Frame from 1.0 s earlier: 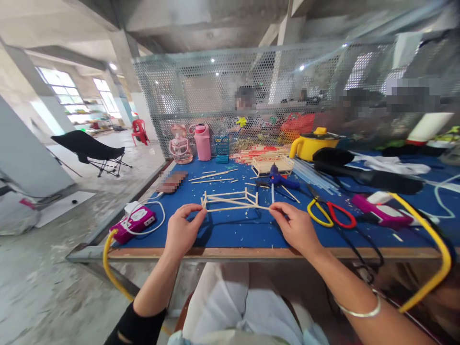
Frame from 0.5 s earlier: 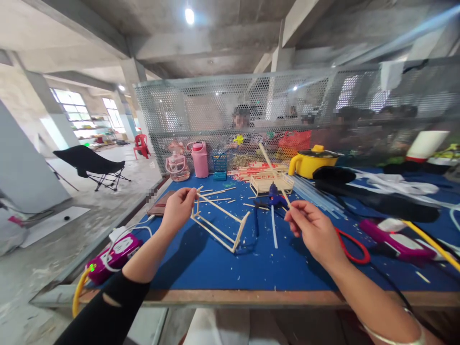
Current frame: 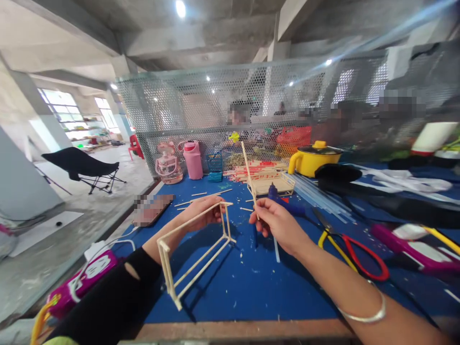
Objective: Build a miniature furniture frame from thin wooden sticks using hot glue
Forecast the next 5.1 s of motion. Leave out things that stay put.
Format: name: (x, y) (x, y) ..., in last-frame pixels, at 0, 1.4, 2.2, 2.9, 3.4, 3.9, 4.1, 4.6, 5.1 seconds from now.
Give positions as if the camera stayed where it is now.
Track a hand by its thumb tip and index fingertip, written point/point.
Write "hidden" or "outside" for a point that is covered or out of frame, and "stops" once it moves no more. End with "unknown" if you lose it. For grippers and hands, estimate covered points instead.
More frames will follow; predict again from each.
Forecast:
wooden stick frame: (197, 247) (209, 258) (211, 233) (210, 229) (208, 234) (203, 231) (203, 228) (208, 242) (209, 249)
long thin wooden stick: (249, 173) (243, 196) (243, 192) (245, 181) (211, 234) (212, 238) (212, 237) (212, 225) (212, 227)
left hand: (221, 197)/(222, 205) (160, 263)/(161, 246) (173, 236)/(176, 224) (175, 243)/(171, 235) (168, 241)/(165, 233) (169, 236)/(165, 232) (171, 223)/(172, 219) (169, 222)/(176, 222) (168, 225)/(174, 225)
right hand: (254, 205)/(255, 209) (243, 219)/(247, 224) (245, 218)/(249, 222) (250, 213)/(251, 216) (252, 229)/(248, 226) (252, 234)/(249, 235) (252, 230)/(248, 231) (254, 221)/(250, 220) (252, 228)/(248, 227)

